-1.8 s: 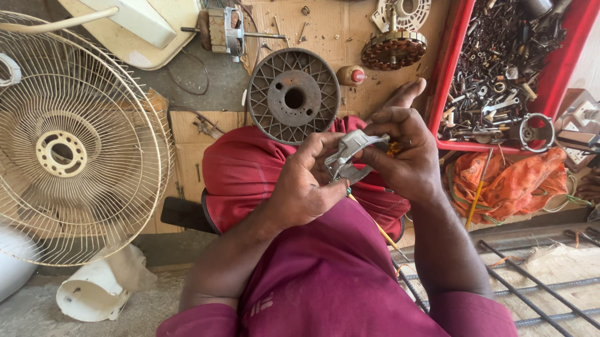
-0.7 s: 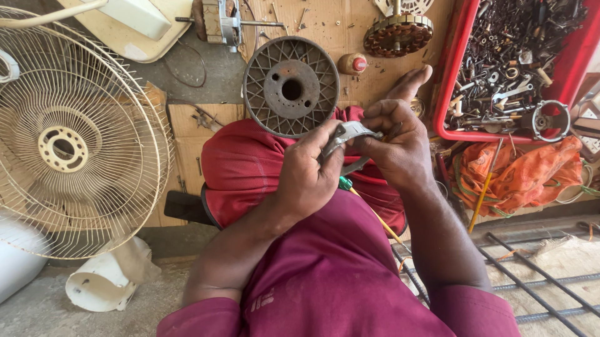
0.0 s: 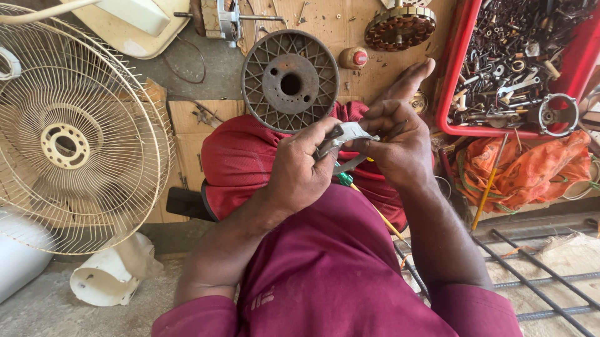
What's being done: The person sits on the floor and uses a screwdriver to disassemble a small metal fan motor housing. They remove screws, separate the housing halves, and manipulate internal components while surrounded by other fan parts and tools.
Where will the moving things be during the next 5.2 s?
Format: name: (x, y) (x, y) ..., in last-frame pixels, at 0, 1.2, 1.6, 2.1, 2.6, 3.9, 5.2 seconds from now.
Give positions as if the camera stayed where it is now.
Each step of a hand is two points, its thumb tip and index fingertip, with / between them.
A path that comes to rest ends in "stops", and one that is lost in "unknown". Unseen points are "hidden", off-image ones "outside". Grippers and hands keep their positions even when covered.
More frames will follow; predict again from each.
silver metal motor housing: (345, 146) (301, 112) (291, 96) stops
small yellow-handled screwdriver: (379, 146) (426, 115) (349, 103) (330, 95) (320, 90) (322, 87) (372, 58)
left hand: (341, 139)/(344, 127) (293, 98)/(293, 107) (285, 78)/(273, 75) (290, 71)/(271, 57) (289, 73)/(278, 64) (288, 76)/(287, 74) (289, 84)/(291, 81)
right hand: (353, 140)/(368, 113) (427, 115)/(419, 91) (347, 113)/(349, 92) (330, 101)/(319, 91) (326, 93)/(315, 85) (327, 82)/(325, 80) (372, 66)/(365, 61)

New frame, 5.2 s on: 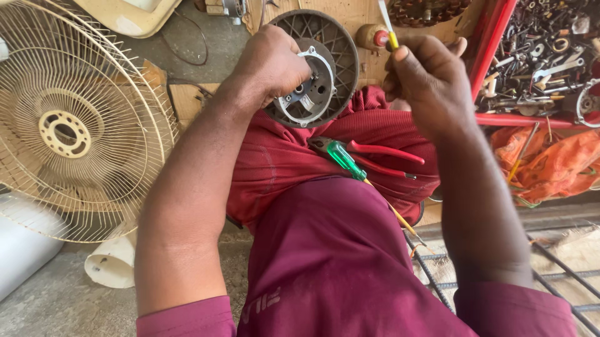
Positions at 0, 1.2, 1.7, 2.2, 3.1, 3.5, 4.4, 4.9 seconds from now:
silver metal motor housing: (305, 87) (309, 93) (340, 105) (358, 119) (309, 137) (321, 134) (332, 131) (336, 133)
small yellow-handled screwdriver: (394, 43) (346, 96) (423, 118) (417, 135) (420, 141) (412, 134) (408, 147) (406, 148)
left hand: (299, 72)/(302, 67) (306, 78)/(309, 77) (329, 96)/(335, 78) (353, 112)/(355, 91) (307, 106)/(350, 113) (311, 110)/(353, 110) (314, 120)/(345, 111) (318, 122)/(343, 105)
right hand: (394, 53)/(386, 46) (333, 90)/(330, 76) (398, 100)/(398, 91) (381, 117)/(385, 107) (376, 141)/(374, 132) (360, 141)/(361, 124) (369, 129)/(375, 115) (370, 130)/(374, 117)

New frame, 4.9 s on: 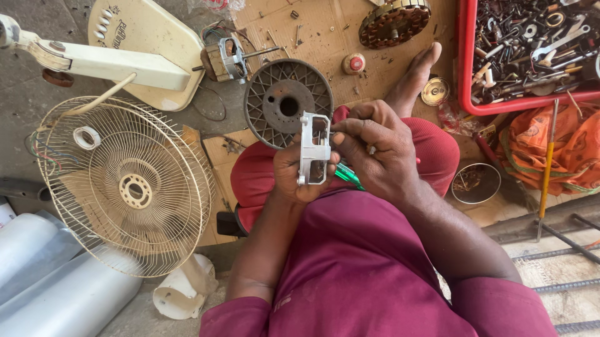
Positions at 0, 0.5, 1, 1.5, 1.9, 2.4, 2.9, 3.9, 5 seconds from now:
silver metal motor housing: (315, 149) (313, 148) (316, 146) (321, 151) (333, 164) (334, 171) (343, 179) (299, 164) (302, 169)
small yellow-handled screwdriver: (371, 150) (368, 144) (367, 139) (366, 142) (381, 142) (379, 140) (377, 145) (352, 162) (354, 168)
left hand: (304, 143)/(323, 124) (304, 142)/(325, 127) (305, 138)/(325, 125) (313, 145)/(326, 128) (330, 155)/(337, 133) (330, 162)/(339, 146) (327, 169)/(344, 149) (296, 151)/(302, 138) (302, 157)/(313, 137)
right hand: (336, 140)/(336, 129) (337, 134)/(340, 129) (341, 135)/(342, 130) (345, 139)/(343, 136) (357, 150)/(351, 152) (364, 146)/(348, 148) (370, 147)/(343, 147) (324, 162)/(319, 153) (328, 158)/(323, 153)

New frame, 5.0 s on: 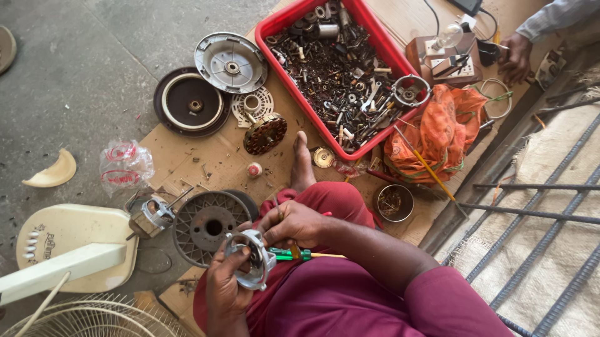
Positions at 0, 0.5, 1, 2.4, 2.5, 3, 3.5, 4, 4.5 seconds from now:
silver metal motor housing: (248, 259) (240, 241) (247, 232) (213, 260) (214, 259) (214, 259) (215, 258) (217, 256) (240, 242)
small yellow-handled screwdriver: (289, 235) (291, 227) (274, 215) (252, 212) (251, 215) (256, 212) (256, 213) (251, 206) (285, 206)
left hand: (244, 249)/(246, 229) (231, 242)/(228, 235) (241, 231)/(232, 221) (205, 265)/(198, 258) (206, 264)/(199, 257) (207, 263)/(200, 257) (207, 262)/(201, 256) (210, 260)/(205, 256) (229, 244)/(222, 235)
right hand: (264, 238)/(259, 237) (278, 221)/(270, 218) (258, 224)/(251, 222) (242, 214)/(236, 209) (243, 215)/(237, 211) (241, 217)/(245, 205) (243, 215)/(247, 207) (239, 213)/(247, 200) (264, 210)/(256, 206)

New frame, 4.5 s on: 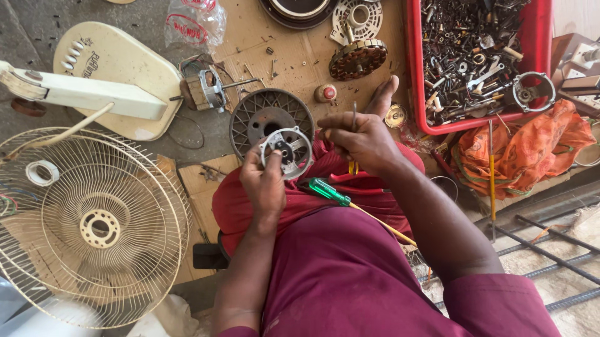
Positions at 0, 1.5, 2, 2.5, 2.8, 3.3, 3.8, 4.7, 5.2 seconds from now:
silver metal motor housing: (286, 154) (297, 149) (292, 150) (295, 151) (298, 151) (294, 147) (295, 143) (301, 150) (301, 145)
small yellow-handled screwdriver: (353, 140) (342, 147) hidden hidden hidden (321, 148) (329, 140) (342, 137) (353, 155)
left hand: (276, 150)/(271, 138) (286, 146)/(278, 132) (286, 146)/(279, 133) (289, 145)/(280, 134) (290, 147)/(280, 135) (293, 150)/(283, 133) (293, 148)/(282, 131) (293, 144)/(286, 133) (293, 133)/(293, 126)
right hand: (330, 134)/(322, 126) (317, 150)/(311, 141) (298, 145)/(286, 134) (298, 147)/(293, 135) (302, 146)/(296, 136) (300, 145)/(295, 136) (305, 139)/(322, 138) (324, 134)/(324, 111) (338, 134)/(342, 139)

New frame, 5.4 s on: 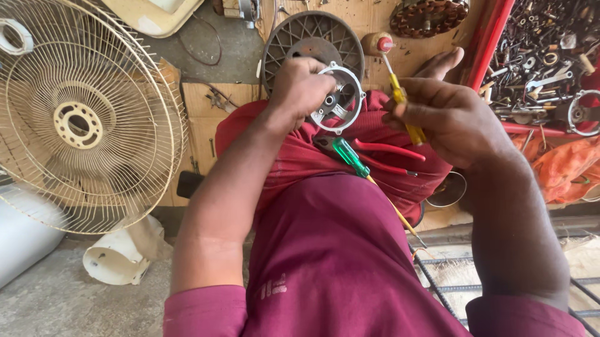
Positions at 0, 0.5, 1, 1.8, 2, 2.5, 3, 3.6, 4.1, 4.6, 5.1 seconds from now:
silver metal motor housing: (335, 97) (334, 96) (334, 96) (334, 96) (333, 97) (335, 96) (334, 96) (335, 97) (329, 96) (333, 92) (339, 110)
small yellow-handled screwdriver: (402, 100) (371, 92) (368, 89) (370, 90) (366, 91) (369, 92) (367, 91) (387, 83) (404, 75) (359, 99) (387, 99)
left hand: (332, 83)/(335, 78) (331, 67)/(322, 64) (337, 69)/(320, 64) (341, 70)/(323, 61) (340, 69)/(325, 62) (338, 72)/(323, 61) (336, 78)/(323, 67) (334, 76)/(335, 75) (331, 79)/(334, 73) (336, 78)/(337, 72) (334, 96)/(328, 88)
right hand: (403, 100)/(391, 86) (379, 97)/(379, 85) (379, 95)/(374, 92) (379, 93)/(375, 84) (374, 93)/(371, 85) (375, 80)/(390, 96) (376, 95)/(373, 99) (360, 86)/(365, 90) (392, 99)/(397, 84) (348, 98)/(345, 78) (375, 94)/(377, 86)

